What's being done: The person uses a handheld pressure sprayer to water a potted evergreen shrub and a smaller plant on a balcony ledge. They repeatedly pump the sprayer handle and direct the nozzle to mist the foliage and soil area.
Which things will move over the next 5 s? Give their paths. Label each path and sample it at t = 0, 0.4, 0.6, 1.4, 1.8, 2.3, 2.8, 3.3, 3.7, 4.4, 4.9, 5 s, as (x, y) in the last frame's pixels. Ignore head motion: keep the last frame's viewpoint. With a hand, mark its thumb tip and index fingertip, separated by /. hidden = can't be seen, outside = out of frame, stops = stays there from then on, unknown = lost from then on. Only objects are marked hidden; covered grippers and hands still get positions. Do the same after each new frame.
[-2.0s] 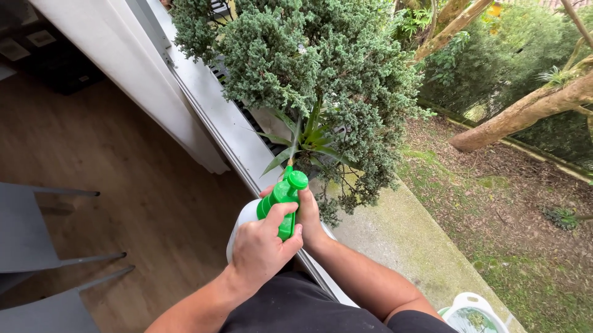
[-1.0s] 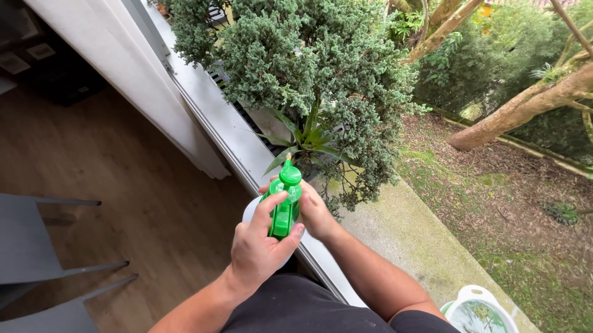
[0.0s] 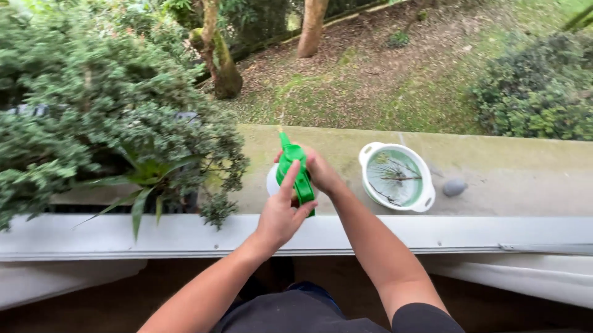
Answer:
white pump sprayer with green top: (292, 178) (303, 177) (308, 178) (309, 177) (236, 238) (144, 278) (142, 268) (150, 262) (156, 258) (158, 267) (153, 269) (151, 270)
left hand: (312, 206)/(295, 165) (331, 203)/(322, 170) (336, 211)/(334, 180) (287, 209)/(272, 198) (189, 248)/(217, 215) (135, 266)/(172, 250) (99, 277)/(140, 260) (96, 288)/(138, 270) (97, 289)/(138, 273) (123, 257)/(159, 251) (124, 256)/(160, 253) (121, 257)/(158, 256)
right hand: (312, 161)/(276, 161) (319, 139)/(284, 165) (324, 141)/(287, 168) (334, 182)/(320, 197) (277, 249)/(261, 261) (157, 269)/(150, 287) (154, 249)/(148, 271) (163, 239)/(157, 261) (171, 234)/(165, 257) (170, 242)/(163, 265) (165, 243)/(157, 266) (165, 244)/(157, 265)

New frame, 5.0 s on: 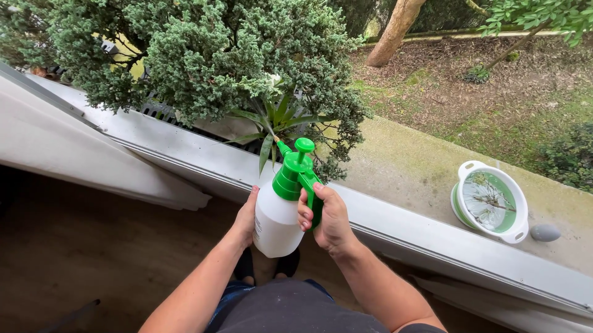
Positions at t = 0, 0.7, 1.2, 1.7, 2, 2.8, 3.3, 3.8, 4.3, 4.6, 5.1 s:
white pump sprayer with green top: (284, 202) (266, 207) (261, 209) (271, 206) (273, 205) (287, 201) (294, 202) (287, 209) (283, 212) (282, 208) (279, 204)
left hand: (259, 183)/(273, 194) (241, 191)/(258, 200) (236, 191)/(253, 201) (247, 187)/(262, 199) (252, 184)/(264, 197) (272, 174)/(288, 192) (285, 168)/(302, 187) (240, 175)/(258, 191) (233, 183)/(251, 198) (231, 188)/(249, 203) (228, 194)/(246, 209)
right hand: (317, 182)/(302, 198) (295, 185)/(283, 201) (291, 187)/(278, 203) (304, 187)/(289, 203) (309, 185)/(293, 200) (322, 175)/(306, 191) (328, 174)/(313, 189) (320, 180)/(306, 196) stops

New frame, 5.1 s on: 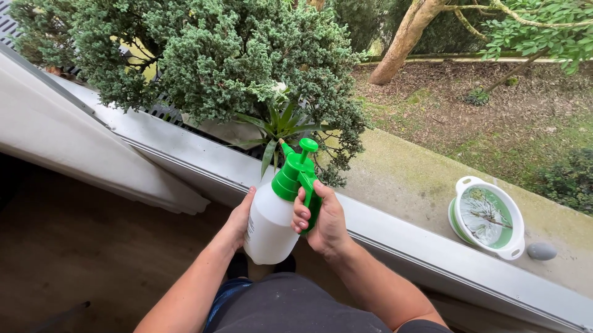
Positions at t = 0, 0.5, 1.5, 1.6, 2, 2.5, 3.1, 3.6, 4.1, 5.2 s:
white pump sprayer with green top: (279, 205) (273, 209) (255, 214) (251, 213) (223, 213) (185, 209) (165, 207) (182, 207) (185, 210) (252, 211)
left hand: (230, 195)/(246, 211) (236, 196)/(253, 212) (233, 193)/(248, 210) (230, 193)/(246, 210) (206, 192)/(223, 209) (175, 189)/(192, 204) (159, 185)/(178, 201) (174, 179)/(190, 199) (178, 184)/(194, 203) (230, 186)/(241, 205)
right hand: (316, 183)/(302, 196) (310, 187)/(295, 201) (290, 195)/(277, 209) (286, 196)/(272, 211) (249, 199)/(236, 211) (200, 196)/(188, 208) (181, 193)/(168, 205) (212, 202)/(198, 212) (211, 203)/(198, 213) (292, 195)/(278, 207)

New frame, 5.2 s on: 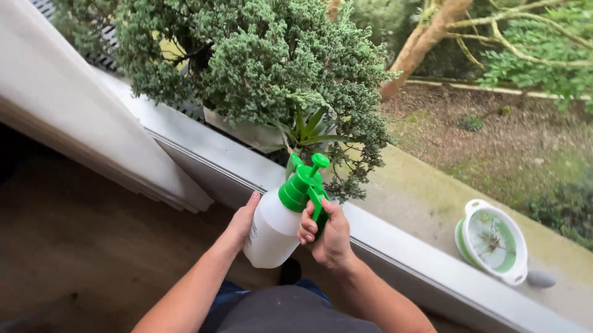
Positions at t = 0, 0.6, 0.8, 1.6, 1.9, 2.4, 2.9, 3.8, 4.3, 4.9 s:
white pump sprayer with green top: (283, 214) (314, 219) (315, 217) (316, 221) (314, 218) (312, 221) (315, 221) (322, 226) (317, 228) (313, 224)
left hand: (265, 188)/(268, 208) (296, 196)/(297, 211) (298, 194)/(298, 210) (295, 199)/(297, 214) (291, 197)/(294, 211) (288, 200)/(295, 215) (294, 199)/(297, 214) (302, 204)/(303, 219) (292, 208)/(301, 225) (287, 203)/(295, 219)
right hand: (324, 201)/(309, 212) (355, 198)/(339, 211) (358, 197)/(342, 210) (356, 202)/(341, 214) (354, 200)/(339, 212) (351, 203)/(337, 215) (358, 205)/(343, 217) (362, 204)/(347, 216) (353, 205)/(339, 217) (354, 206)/(339, 219)

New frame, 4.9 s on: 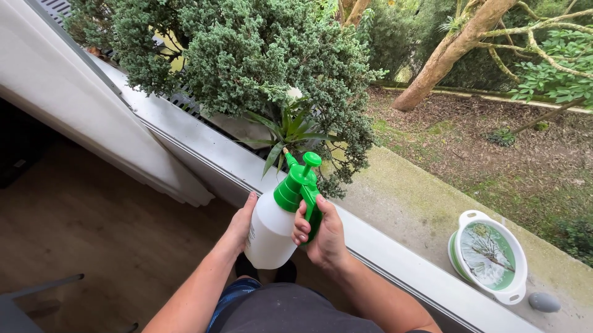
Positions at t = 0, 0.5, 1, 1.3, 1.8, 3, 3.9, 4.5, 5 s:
white pump sprayer with green top: (279, 214) (274, 212) (259, 213) (260, 215) (253, 218) (164, 198) (149, 172) (158, 149) (159, 144)
left hand: (257, 191)/(268, 209) (253, 189)/(265, 207) (237, 191)/(254, 211) (241, 193)/(255, 211) (233, 194)/(249, 214) (163, 176)/(173, 198) (147, 152)/(166, 175) (148, 133)/(174, 153) (148, 128)/(175, 148)
right hand: (318, 198)/(301, 210) (309, 197)/(294, 209) (291, 198)/(278, 210) (293, 201)/(279, 212) (284, 206)/(270, 216) (176, 192)/(163, 200) (155, 154)/(140, 165) (171, 129)/(158, 141) (171, 125)/(159, 139)

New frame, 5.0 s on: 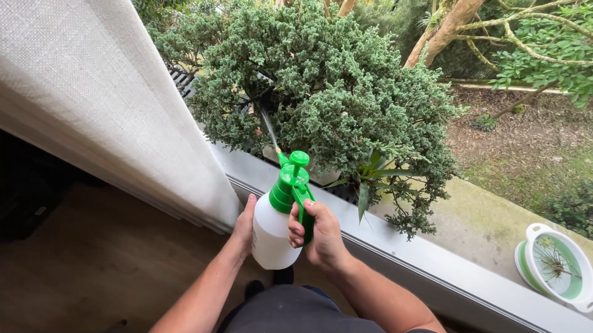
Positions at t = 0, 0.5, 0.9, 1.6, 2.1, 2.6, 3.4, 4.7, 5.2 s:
white pump sprayer with green top: (280, 213) (280, 210) (281, 204) (286, 211) (285, 207) (287, 217) (282, 226) (269, 216) (273, 183)
left hand: (259, 194)/(277, 207) (261, 190)/(279, 203) (262, 186)/(280, 198) (278, 188)/(298, 202) (268, 189)/(290, 200) (258, 198)/(283, 214) (256, 203)/(291, 225) (266, 224)/(248, 195) (282, 182)/(279, 163)
right hand: (307, 199)/(293, 212) (305, 195)/(293, 210) (306, 188)/(293, 204) (306, 193)/(295, 209) (310, 193)/(296, 209) (314, 204)/(299, 218) (306, 211)/(292, 225) (281, 212)/(273, 216) (278, 177)/(262, 159)

